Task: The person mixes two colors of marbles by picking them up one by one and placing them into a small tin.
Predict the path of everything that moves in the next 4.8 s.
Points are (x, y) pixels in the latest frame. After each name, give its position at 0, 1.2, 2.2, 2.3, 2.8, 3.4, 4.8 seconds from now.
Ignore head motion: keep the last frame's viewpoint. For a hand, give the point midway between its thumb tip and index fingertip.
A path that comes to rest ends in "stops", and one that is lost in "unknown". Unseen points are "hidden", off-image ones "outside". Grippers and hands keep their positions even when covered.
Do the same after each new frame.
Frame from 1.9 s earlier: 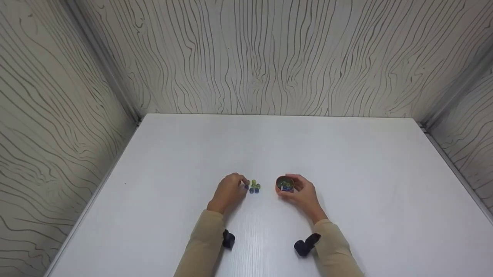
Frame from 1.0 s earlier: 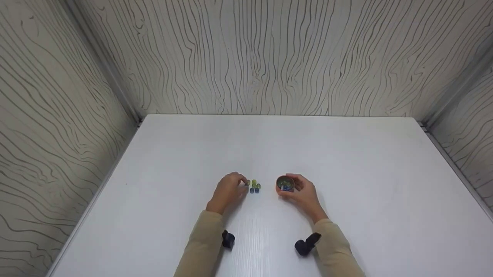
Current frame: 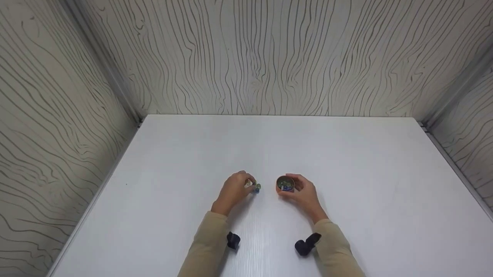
blue glass marble: (255, 184) (270, 182) (279, 185) (279, 185) (280, 185) hidden hidden
left hand: (261, 192) (276, 188) (284, 191) (285, 192) (285, 192) (285, 189) (265, 183)

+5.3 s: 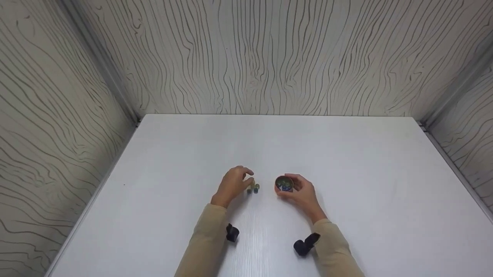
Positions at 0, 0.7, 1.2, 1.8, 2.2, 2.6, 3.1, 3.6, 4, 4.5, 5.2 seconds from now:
pale green glass marble: (246, 182) (246, 182) (246, 182) (247, 182) (247, 182) (246, 182) (246, 181) (245, 179) (249, 177) (254, 176) (261, 176)
left hand: (259, 184) (255, 186) (254, 187) (254, 189) (254, 189) (253, 189) (253, 188) (252, 185) (256, 184) (261, 183) (269, 183)

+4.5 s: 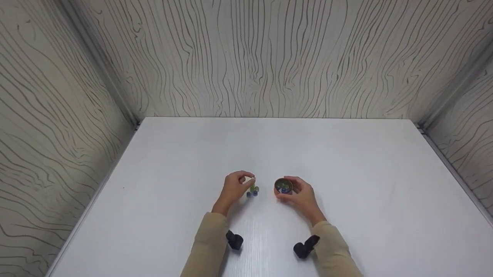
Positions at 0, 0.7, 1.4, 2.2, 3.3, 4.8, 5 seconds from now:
pale green glass marble: (253, 178) (260, 179) (268, 181) (271, 183) (276, 185) hidden hidden
left hand: (261, 185) (268, 185) (275, 188) (278, 190) (283, 192) (278, 191) (278, 190)

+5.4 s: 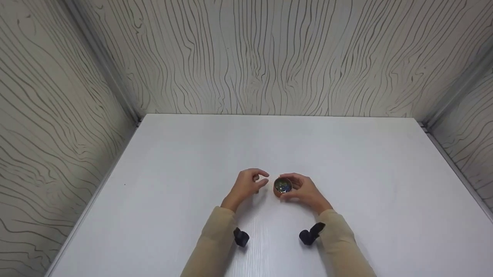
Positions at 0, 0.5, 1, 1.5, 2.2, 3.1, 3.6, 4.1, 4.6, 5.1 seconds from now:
left hand: (274, 185) (269, 184) (262, 187) (255, 190) (255, 194) stops

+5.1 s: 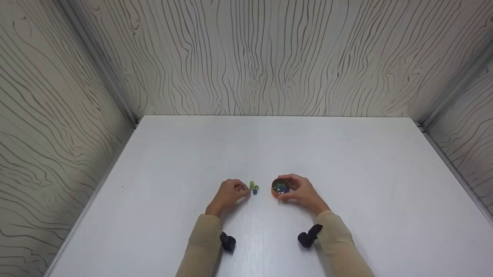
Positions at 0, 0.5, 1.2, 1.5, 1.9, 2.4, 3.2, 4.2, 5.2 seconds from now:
blue glass marble: (250, 191) (252, 189) (255, 188) (256, 187) (259, 187) (262, 186) (265, 185) (270, 185) (274, 185)
left hand: (255, 198) (257, 197) (261, 196) (262, 195) (264, 195) (268, 194) (271, 192) (276, 192) (280, 191)

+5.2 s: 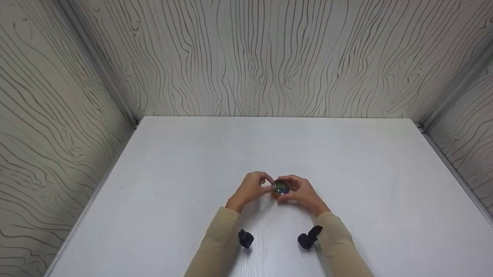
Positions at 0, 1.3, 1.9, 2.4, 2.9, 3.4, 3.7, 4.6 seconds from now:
left hand: (280, 192) (282, 192) (282, 191) (280, 190) (278, 189) (274, 188) (271, 187) (263, 186)

